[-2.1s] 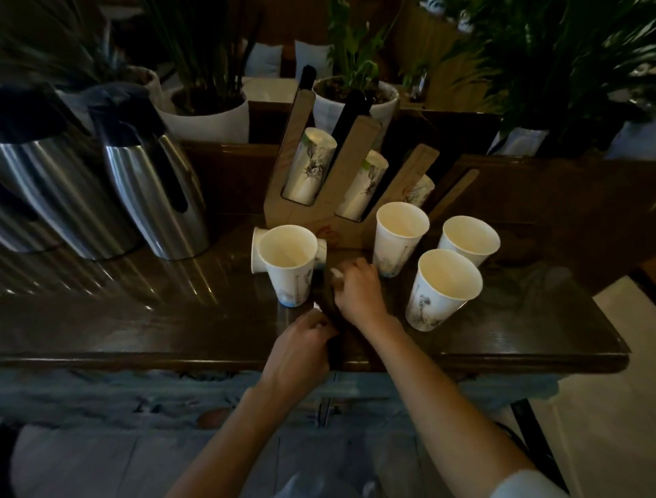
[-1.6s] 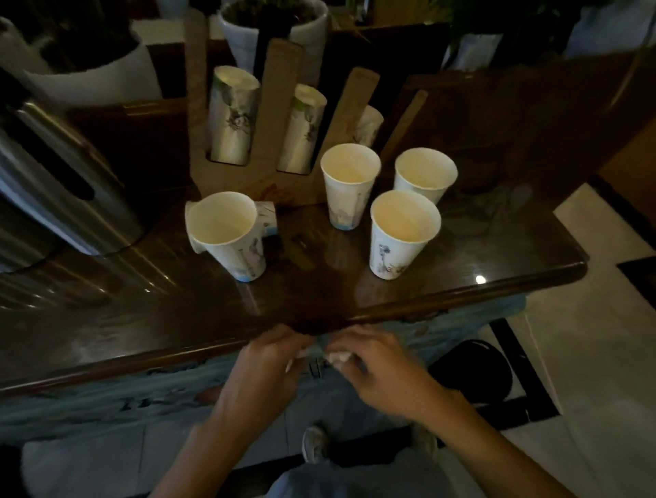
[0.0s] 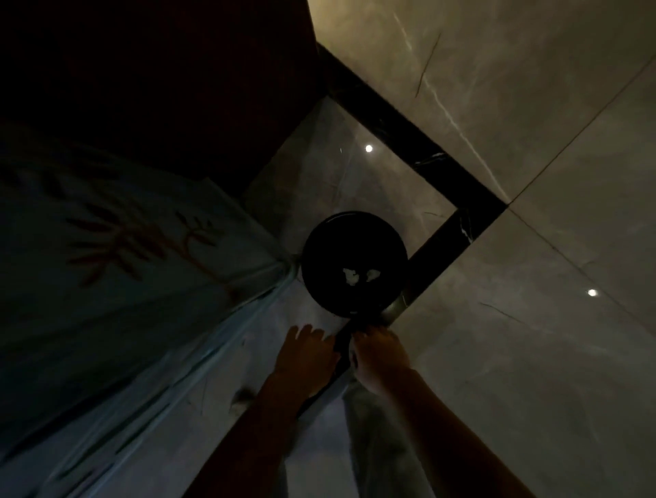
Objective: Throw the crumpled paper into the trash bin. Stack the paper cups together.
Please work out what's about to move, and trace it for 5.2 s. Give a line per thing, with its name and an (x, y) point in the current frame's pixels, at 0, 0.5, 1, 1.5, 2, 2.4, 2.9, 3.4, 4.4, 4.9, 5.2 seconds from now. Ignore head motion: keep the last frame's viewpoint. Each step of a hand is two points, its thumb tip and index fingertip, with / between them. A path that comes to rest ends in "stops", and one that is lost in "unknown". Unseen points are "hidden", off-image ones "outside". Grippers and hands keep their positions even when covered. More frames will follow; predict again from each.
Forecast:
right hand: (356, 357)/(356, 335) outside outside unknown

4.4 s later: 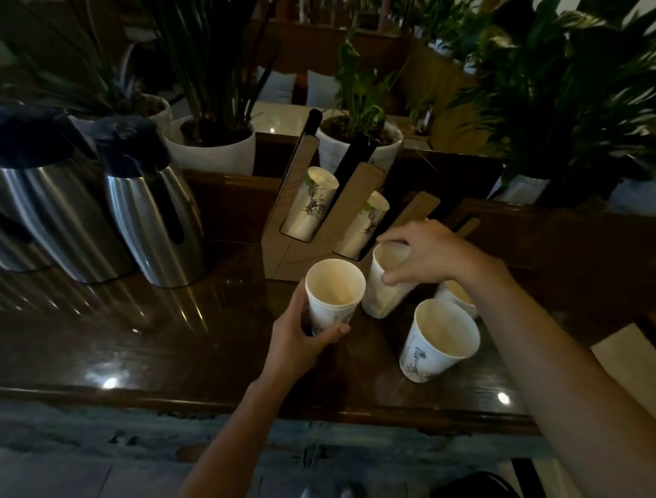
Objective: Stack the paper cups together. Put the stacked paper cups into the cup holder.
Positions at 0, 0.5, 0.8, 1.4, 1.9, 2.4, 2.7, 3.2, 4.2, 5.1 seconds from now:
white printed paper cup: (331, 311) (341, 316) (338, 318) (346, 318) (345, 319) (347, 321) (352, 325) (369, 314) (355, 319) (431, 135)
white printed paper cup: (334, 284) (338, 305) (339, 305) (341, 305) (338, 308) (339, 311) (342, 319) (355, 311) hidden hidden
white printed paper cup: (387, 282) (353, 260) (338, 283) (350, 286) (350, 287) (349, 300) (353, 309) (372, 300) hidden hidden
white printed paper cup: (438, 340) (438, 340) (438, 340) (432, 342) (430, 237) (370, 243) (363, 283) (376, 280) hidden hidden
white printed paper cup: (458, 296) (458, 296) (458, 296) (458, 296) (458, 296) (458, 296) (458, 296) (487, 304) (368, 277) hidden
left hand: (345, 329)/(317, 271) (356, 328)/(328, 273) (355, 327)/(326, 273) (357, 333)/(331, 278) (361, 329)/(332, 275) (359, 330)/(331, 275) (367, 331)/(342, 279) (380, 327)/(355, 274) (370, 329)/(348, 283) (370, 192)/(335, 119)
right hand: (380, 280)/(376, 235) (336, 258)/(338, 204) (320, 296)/(326, 250) (430, 370)/(410, 294) (454, 263)/(414, 185) (385, 256)/(325, 211) (381, 300)/(331, 274) (471, 293)/(447, 236) (361, 315)/(348, 253) (421, 128)/(465, 108)

